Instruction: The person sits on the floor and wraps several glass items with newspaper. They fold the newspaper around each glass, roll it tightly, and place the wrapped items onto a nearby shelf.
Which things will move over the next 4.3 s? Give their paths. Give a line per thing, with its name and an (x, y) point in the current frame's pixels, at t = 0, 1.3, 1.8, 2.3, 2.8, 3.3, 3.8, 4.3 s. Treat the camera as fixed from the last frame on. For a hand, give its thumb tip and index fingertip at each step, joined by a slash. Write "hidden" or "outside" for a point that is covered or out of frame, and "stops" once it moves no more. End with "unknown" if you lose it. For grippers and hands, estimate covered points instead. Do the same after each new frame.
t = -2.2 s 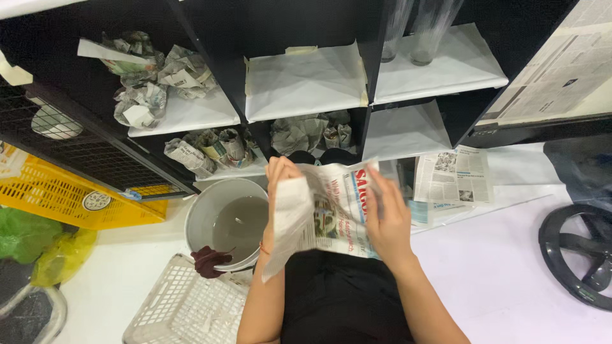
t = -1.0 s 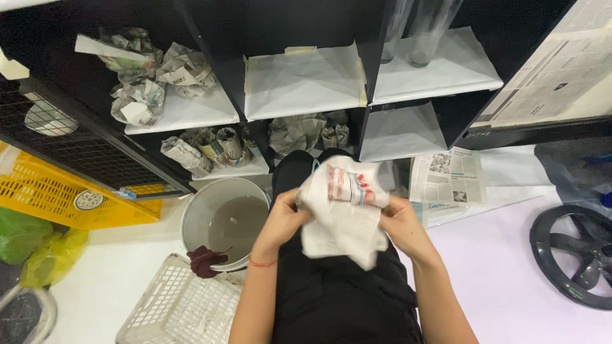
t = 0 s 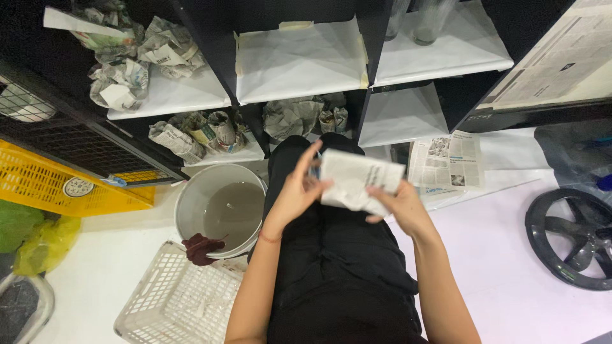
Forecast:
newspaper sheet with red headline: (360, 183) (302, 157) (297, 157) (295, 158) (297, 165) stops
left hand: (328, 181)/(317, 143) (299, 175)/(285, 147) (301, 166)/(297, 150) (302, 167)/(299, 151) (201, 157)/(205, 142) (159, 136)/(141, 125) (199, 162)/(179, 149) (163, 148)/(150, 132)
right hand: (371, 186)/(367, 180) (316, 168)/(318, 141) (304, 162)/(305, 152) (300, 172)/(299, 165) (209, 178)/(200, 158) (195, 154)/(181, 130) (224, 153)/(216, 141) (216, 166)/(208, 153)

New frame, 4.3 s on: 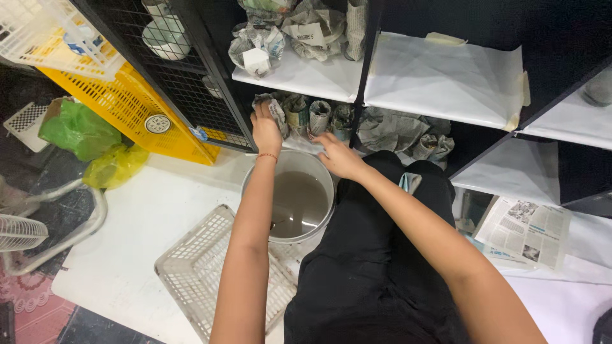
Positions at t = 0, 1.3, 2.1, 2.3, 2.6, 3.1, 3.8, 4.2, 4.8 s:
newspaper wrapper with blue headline: (274, 114) (273, 117) (268, 118) (272, 126) (319, 152) (376, 188) (401, 208) (404, 204) (377, 210)
left hand: (270, 119)/(266, 100) (271, 119)/(268, 108) (266, 118)/(259, 111) (271, 133)/(264, 124) (310, 167)/(306, 154) (378, 199)/(372, 168) (424, 229)/(417, 211) (424, 215)/(419, 206) (393, 195)/(384, 182)
right hand: (322, 155)/(316, 140) (325, 167)/(317, 147) (318, 173)/(310, 153) (317, 168)/(312, 147) (330, 169)/(330, 145) (378, 211)/(412, 177) (408, 217)/(459, 213) (415, 215)/(460, 210) (401, 243)/(420, 201)

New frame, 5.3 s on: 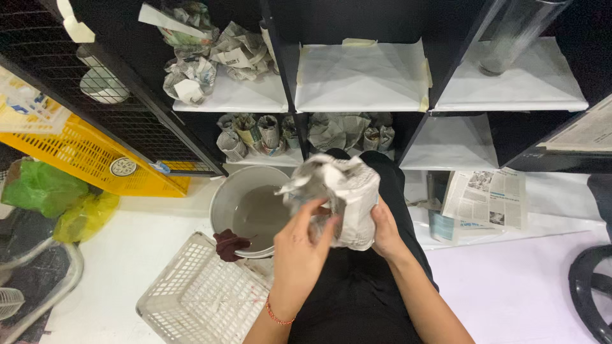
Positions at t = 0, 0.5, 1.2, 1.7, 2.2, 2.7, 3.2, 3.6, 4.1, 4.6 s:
newspaper wrapper with blue headline: (339, 196) (348, 173) (452, 244) (461, 162) (452, 146) (489, 139) (487, 124) (477, 113) (470, 113) (467, 120)
small clear drinking glass: hidden (336, 206) (502, 148) (508, 65) (470, 53) (462, 50) stops
tall clear ribbed glass: (512, 35) (512, 35) (512, 35) (512, 35) (512, 35) (512, 35) (516, 21) (507, 14) (501, 16) (518, 4)
left hand: (333, 226)/(319, 202) (350, 215)/(326, 179) (497, 155)/(491, 114) (514, 78)/(484, 45) (483, 67)/(438, 55) (518, 106)/(491, 81) (471, 117)/(467, 93) (466, 106)/(463, 70) (466, 110)/(456, 64) (468, 104)/(452, 61)
right hand: (376, 208)/(356, 180) (379, 190)/(363, 181) (455, 195)/(481, 176) (479, 113)/(495, 91) (463, 85)/(469, 67) (505, 75)/(499, 65) (488, 62)/(539, 37) (483, 48)/(510, 34) (476, 46)/(505, 30) (477, 38)/(528, 13)

